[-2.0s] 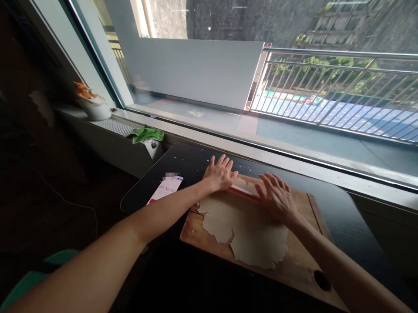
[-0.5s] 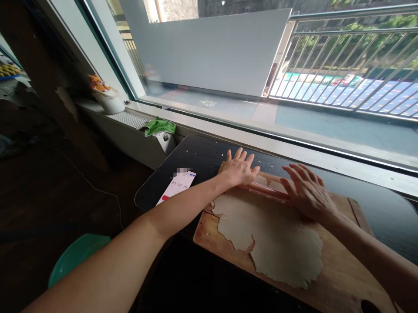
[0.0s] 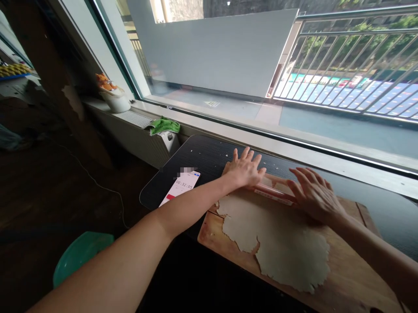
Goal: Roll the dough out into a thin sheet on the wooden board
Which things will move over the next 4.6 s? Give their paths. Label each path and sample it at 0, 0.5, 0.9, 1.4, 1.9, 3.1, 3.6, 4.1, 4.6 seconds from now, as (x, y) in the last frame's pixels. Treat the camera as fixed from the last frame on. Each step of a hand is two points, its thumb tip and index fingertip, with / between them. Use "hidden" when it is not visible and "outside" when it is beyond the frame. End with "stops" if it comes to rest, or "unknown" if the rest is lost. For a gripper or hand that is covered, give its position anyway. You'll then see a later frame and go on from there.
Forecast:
wooden rolling pin with red label: (274, 194) (276, 193) (275, 198) (274, 203) (274, 201) (272, 183) stops
left hand: (265, 168)/(260, 155) (266, 167)/(260, 155) (268, 181)/(266, 169) (269, 192)/(270, 178) (265, 189)/(269, 177) (266, 159)/(264, 147) (265, 161)/(262, 148) (263, 161)/(259, 150) (264, 161)/(262, 149)
right hand: (290, 180)/(288, 168) (291, 177)/(291, 167) (289, 194)/(287, 183) (285, 205)/(283, 190) (283, 206)/(282, 188) (288, 170)/(290, 161) (286, 170)/(288, 160) stops

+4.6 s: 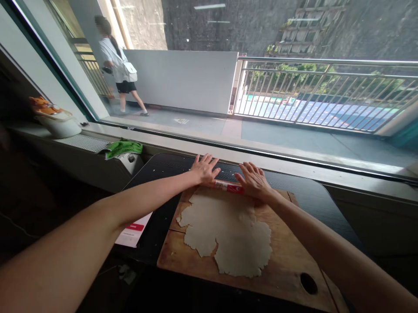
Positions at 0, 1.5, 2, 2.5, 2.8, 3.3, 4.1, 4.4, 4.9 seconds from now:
wooden rolling pin with red label: (228, 187) (228, 204) (224, 200) (225, 200) (226, 204) (253, 218) (243, 196) (242, 191) (239, 187)
left hand: (220, 170)/(219, 159) (219, 180)/(215, 169) (218, 176)/(216, 164) (217, 176)/(215, 163) (213, 184)/(212, 171) (199, 215)/(203, 195) (198, 215)/(197, 192) stops
right hand: (236, 174)/(237, 165) (237, 187)/(240, 178) (237, 180)/(241, 170) (237, 181)/(241, 171) (234, 194)/(234, 188) (239, 196)/(237, 191) (214, 183)/(218, 174) (215, 175)/(221, 169) (214, 174)/(219, 168)

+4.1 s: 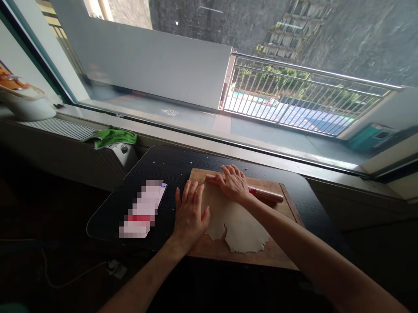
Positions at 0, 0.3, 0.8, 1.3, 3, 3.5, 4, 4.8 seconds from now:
wooden rolling pin with red label: (244, 189) (242, 184) (239, 181) (238, 182) (262, 195) (266, 199) (271, 203) (262, 195)
pale dough sheet: (231, 216) (231, 216) (231, 216) (231, 216) (226, 210) (226, 211) (227, 201) (230, 211)
left hand: (204, 206)/(203, 185) (204, 206)/(204, 186) (204, 206)/(204, 186) (203, 206)/(203, 184) (213, 181)/(202, 182) (216, 190)/(211, 188) (205, 194)/(204, 195) (204, 206)/(207, 205)
right hand: (217, 176)/(219, 169) (217, 169)/(221, 163) (216, 168)/(219, 162) (215, 168)/(218, 160) (258, 203)/(262, 200) unknown

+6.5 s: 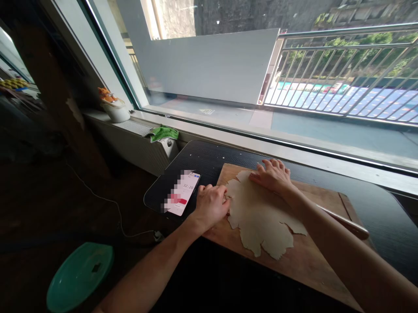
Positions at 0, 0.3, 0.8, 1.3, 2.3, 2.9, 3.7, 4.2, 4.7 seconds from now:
wooden rolling pin with red label: (302, 202) (298, 202) (297, 195) (295, 196) (289, 190) (285, 202) (319, 216) (319, 214) hidden
left hand: (228, 197)/(228, 193) (238, 197)/(238, 198) stops
right hand: (251, 173)/(256, 168) (252, 172)/(253, 168) (253, 165)/(257, 163) (254, 161)/(257, 158) (249, 161)/(252, 158) (244, 168)/(247, 161) (280, 183)/(282, 192) (260, 172)/(263, 165) unknown

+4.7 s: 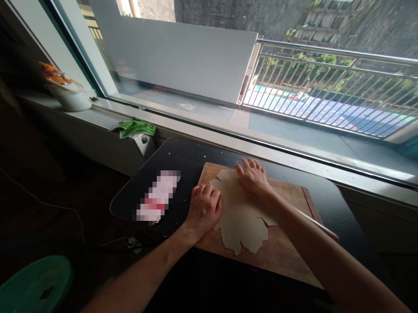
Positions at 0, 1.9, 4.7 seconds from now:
pale dough sheet: (241, 209) (241, 209) (240, 218)
left hand: (218, 199)/(219, 199) (217, 199)/(219, 200) (256, 233)/(253, 202)

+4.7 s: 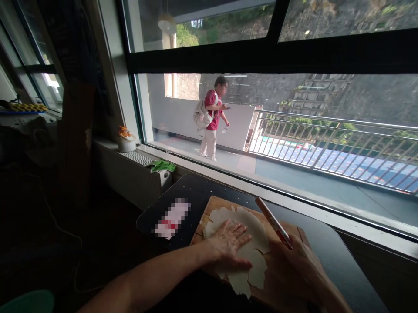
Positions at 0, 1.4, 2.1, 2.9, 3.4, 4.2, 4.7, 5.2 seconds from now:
wooden rolling pin with red label: hidden hidden (263, 237) (259, 233) (261, 236) (261, 235) (258, 231) (255, 230)
left hand: (251, 266)/(250, 237) (219, 238)/(223, 232) (221, 238)/(223, 232) (221, 236)/(222, 231) (256, 221)/(252, 222) (255, 220)/(256, 212) (255, 217)/(253, 207) (254, 219)/(252, 208)

